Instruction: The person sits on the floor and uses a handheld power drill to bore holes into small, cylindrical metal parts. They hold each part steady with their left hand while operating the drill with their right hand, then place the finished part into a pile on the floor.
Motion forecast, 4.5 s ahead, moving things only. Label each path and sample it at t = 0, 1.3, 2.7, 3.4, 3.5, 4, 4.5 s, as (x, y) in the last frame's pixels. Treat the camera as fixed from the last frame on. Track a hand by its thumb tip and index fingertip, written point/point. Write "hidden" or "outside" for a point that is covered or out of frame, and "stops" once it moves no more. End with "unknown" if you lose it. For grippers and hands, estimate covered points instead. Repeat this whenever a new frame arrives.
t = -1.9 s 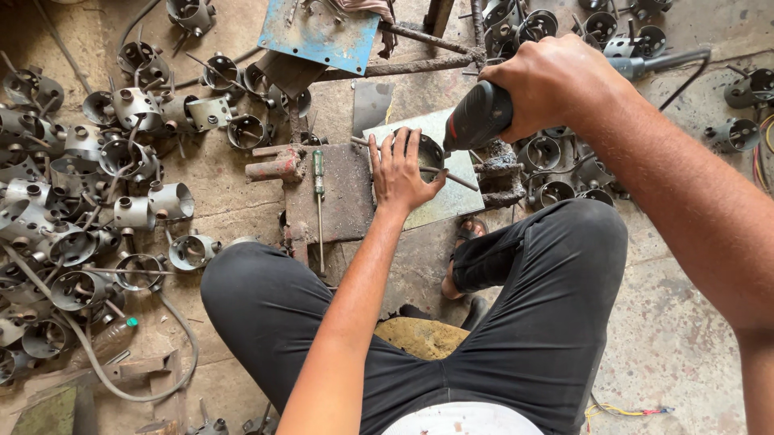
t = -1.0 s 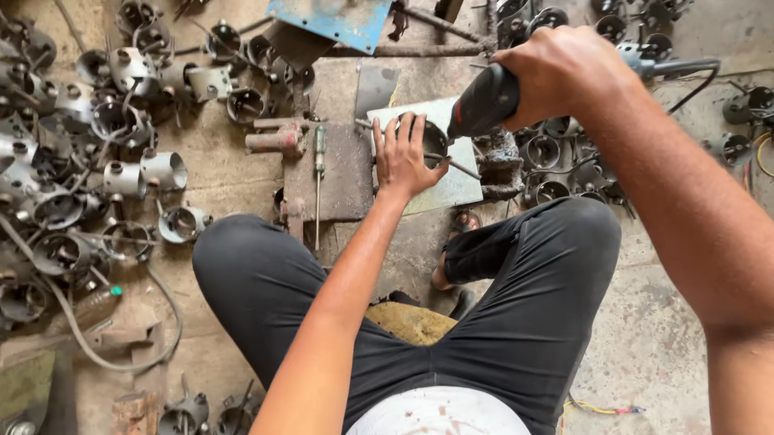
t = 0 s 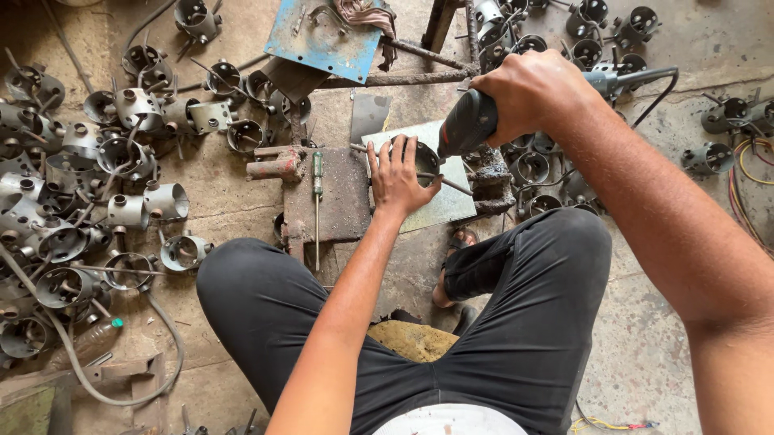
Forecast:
right hand: (498, 139)/(491, 98) (492, 138)/(487, 99) (520, 132)/(486, 74) (500, 137)/(500, 95) (498, 139)/(498, 97) (501, 140)/(490, 93) (505, 143)/(487, 90)

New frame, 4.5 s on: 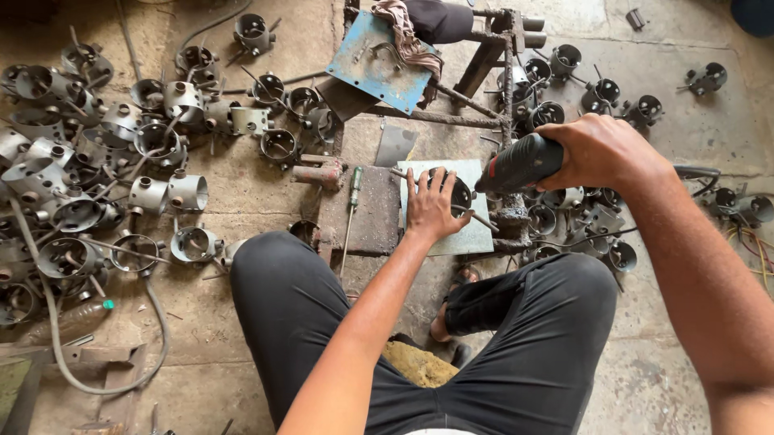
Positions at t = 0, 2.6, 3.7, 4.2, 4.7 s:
grey and red power drill: (522, 163) hidden (573, 235) (568, 244) (566, 245)
cylindrical metal part with rod: (235, 253) (235, 253) (241, 263) (203, 249) (374, 203)
left hand: (473, 215)/(449, 173) (286, 278)/(265, 248) (306, 289)/(299, 289) (201, 272)/(186, 287) (347, 190)/(369, 165)
right hand: (545, 190)/(534, 141) (536, 234)/(558, 224) (572, 268)/(602, 257) (573, 276)/(603, 265) (567, 273)/(593, 263)

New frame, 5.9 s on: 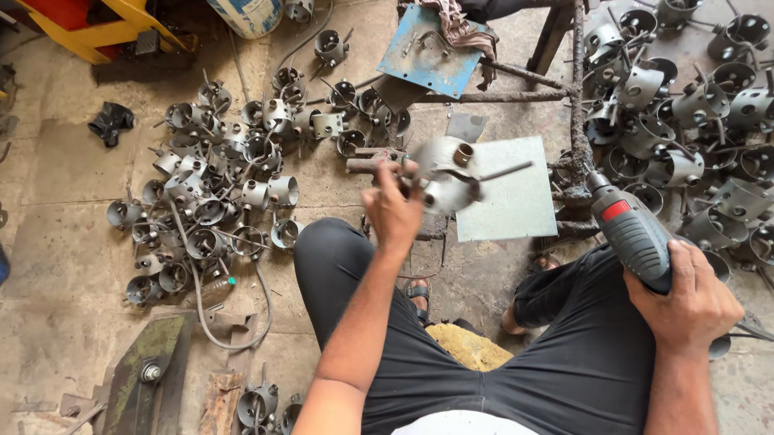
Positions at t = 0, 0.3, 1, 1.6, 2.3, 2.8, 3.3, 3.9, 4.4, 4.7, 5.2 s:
cylindrical metal part with rod: (445, 175) (357, 167) (317, 165) (326, 157) (404, 195) (320, 168) (321, 166) (329, 134) (431, 164) (438, 161) (475, 158)
left hand: (422, 168)/(399, 163) (332, 147)/(318, 124) (297, 162)/(295, 151) (294, 134)/(299, 123) (361, 150)/(371, 154) (296, 164)/(290, 156) (298, 159)/(293, 152) (319, 127)/(329, 114) (449, 164)/(468, 163) (457, 171)/(479, 159) (450, 158)/(451, 150)
right hand: (637, 259)/(674, 250) (640, 263)/(677, 253) (647, 260)/(680, 249) (641, 259)/(677, 248) (644, 258)/(677, 247) (647, 261)/(681, 251) (649, 261)/(683, 250) (645, 261)/(683, 248) (644, 252)/(679, 241) (643, 251)/(677, 237) (643, 252)/(684, 235)

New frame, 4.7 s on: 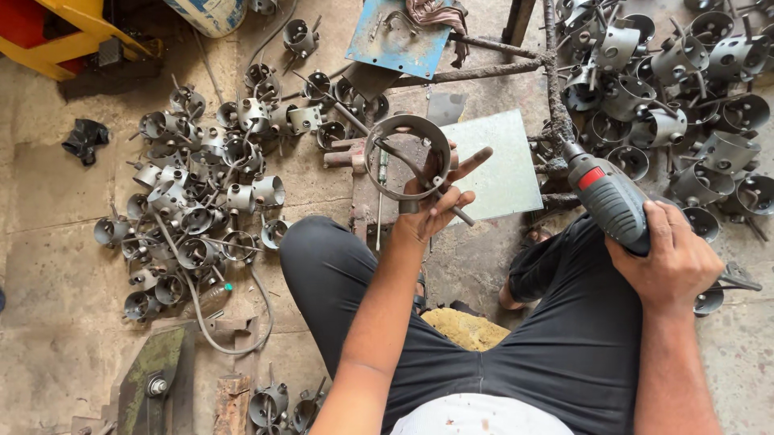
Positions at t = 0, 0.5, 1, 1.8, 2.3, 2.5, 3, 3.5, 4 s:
grey and red power drill: (607, 198) (611, 205) (603, 213) (578, 209) (580, 204) (581, 202) (571, 199) (549, 115) (543, 114)
cylindrical metal part with rod: (408, 157) (448, 148) (478, 160) (481, 157) (484, 152) (484, 152) (484, 152) (484, 155) (488, 151)
left hand: (429, 165)/(449, 151) (422, 150)/(423, 141) (458, 163)/(450, 127) (475, 149)/(467, 116) (474, 146)/(466, 117) (475, 147)/(466, 116) (475, 147)/(468, 118) (487, 149)/(470, 123) (493, 147)/(470, 123)
right hand: (619, 228)/(651, 212) (619, 229)/(657, 210) (614, 240)/(646, 218) (597, 230)/(621, 203) (599, 235)/(616, 197) (600, 238)/(613, 191) (603, 239)/(593, 180) (588, 138)/(578, 94) (573, 136)/(557, 93)

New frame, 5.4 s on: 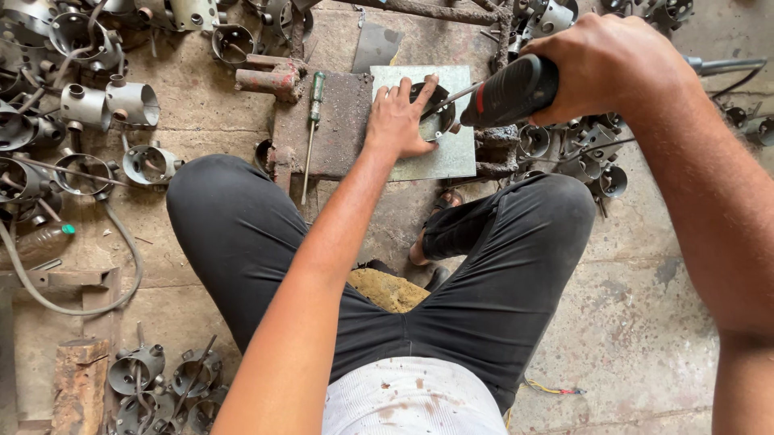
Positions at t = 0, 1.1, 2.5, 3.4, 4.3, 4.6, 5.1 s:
grey and red power drill: (512, 92) (508, 93) (511, 99) (511, 107) (510, 80) stops
right hand: (543, 117)/(531, 63) (548, 115)/(528, 64) (531, 126)/(538, 86) (548, 129)/(532, 68) (536, 119)/(532, 48) stops

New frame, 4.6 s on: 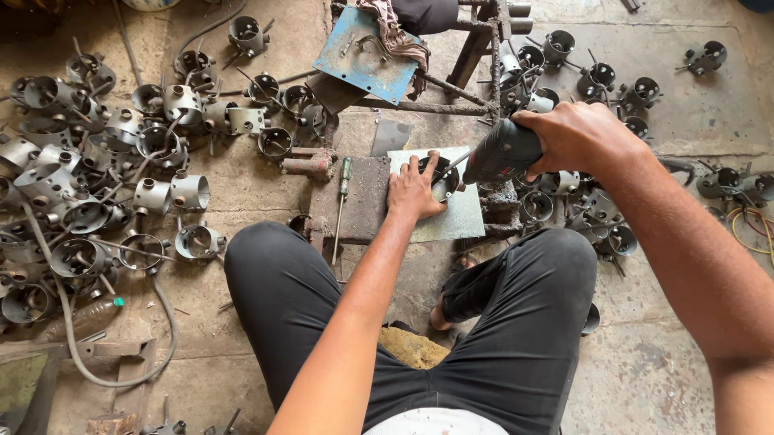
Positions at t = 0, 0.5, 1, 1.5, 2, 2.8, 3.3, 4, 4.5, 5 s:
grey and red power drill: (502, 151) (506, 152) (542, 153) (533, 163) (531, 158) (511, 135) (507, 137) stops
cylindrical metal part with rod: (437, 178) (436, 179) (447, 192) stops
left hand: (443, 211)/(432, 151) (441, 212)/(434, 154) (464, 209)/(444, 154) (465, 212)/(437, 159) (465, 211)/(435, 162) (473, 213)/(435, 167) (471, 213)/(436, 173) stops
right hand: (530, 180)/(517, 127) (537, 178)/(518, 125) (564, 186)/(562, 121) (562, 196)/(565, 134) (553, 192)/(550, 127) (528, 162)/(527, 123) (525, 164)/(535, 122) (531, 165)/(533, 125) (527, 163)/(528, 120) (527, 163)/(524, 122)

